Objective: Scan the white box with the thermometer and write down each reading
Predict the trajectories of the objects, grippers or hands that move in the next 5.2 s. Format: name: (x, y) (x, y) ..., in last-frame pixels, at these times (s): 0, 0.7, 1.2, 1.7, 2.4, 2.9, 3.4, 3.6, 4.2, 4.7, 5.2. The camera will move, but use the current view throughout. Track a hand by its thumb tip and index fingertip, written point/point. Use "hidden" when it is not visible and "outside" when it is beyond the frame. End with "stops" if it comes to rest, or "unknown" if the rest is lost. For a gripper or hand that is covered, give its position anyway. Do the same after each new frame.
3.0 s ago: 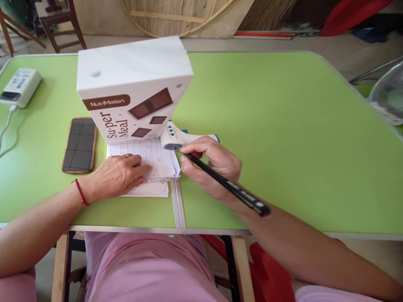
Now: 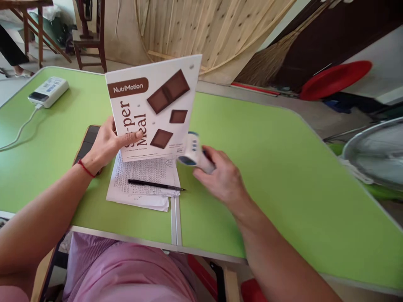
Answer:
white NutriMotion box: (153, 109) (167, 124) (167, 124) (166, 124) (168, 124) (169, 119) (160, 112) (156, 110) stops
white and blue infrared thermometer: (197, 155) (181, 184) (180, 184) (180, 184) (176, 185) (182, 178) (187, 156) (183, 157) (190, 158) stops
black pen: (156, 185) (156, 185) (156, 185) (156, 185) (156, 185) (156, 185) (156, 185) (156, 185) (169, 180) (220, 177) (216, 184)
left hand: (145, 137)/(136, 119) (158, 149)/(150, 134) (159, 153)/(150, 135) (159, 156)/(153, 140) (151, 155)/(146, 136) (150, 153)/(142, 127) unknown
right hand: (192, 167)/(197, 150) (174, 200)/(171, 189) (172, 196)/(166, 188) (172, 196)/(165, 185) (167, 197)/(171, 197) (174, 191)/(177, 190) (188, 166)/(187, 150) (186, 165)/(185, 153) (176, 183)/(177, 185) (188, 172)/(185, 171) (179, 178)/(182, 182)

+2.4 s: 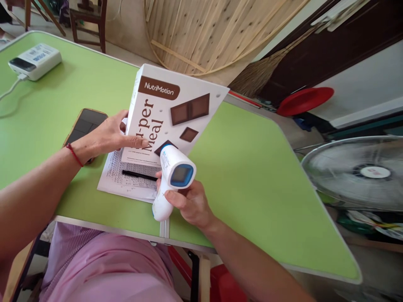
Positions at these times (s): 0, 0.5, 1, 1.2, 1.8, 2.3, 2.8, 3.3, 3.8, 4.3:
white NutriMotion box: (171, 116) (173, 110) (163, 102) (159, 99) stops
white and blue infrared thermometer: (171, 180) (178, 174) (181, 153) (177, 153) (185, 155) stops
black pen: (145, 177) (145, 177) (145, 177) (145, 177) (162, 174) (214, 175) (208, 181) (201, 182) stops
left hand: (148, 147)/(145, 127) (148, 145)/(141, 116) unknown
right hand: (160, 192)/(163, 192) (168, 186)/(170, 185) (181, 162)/(181, 147) (178, 161)/(179, 149) (169, 178)/(169, 180) (182, 168)/(179, 166) (172, 173)/(175, 177) stops

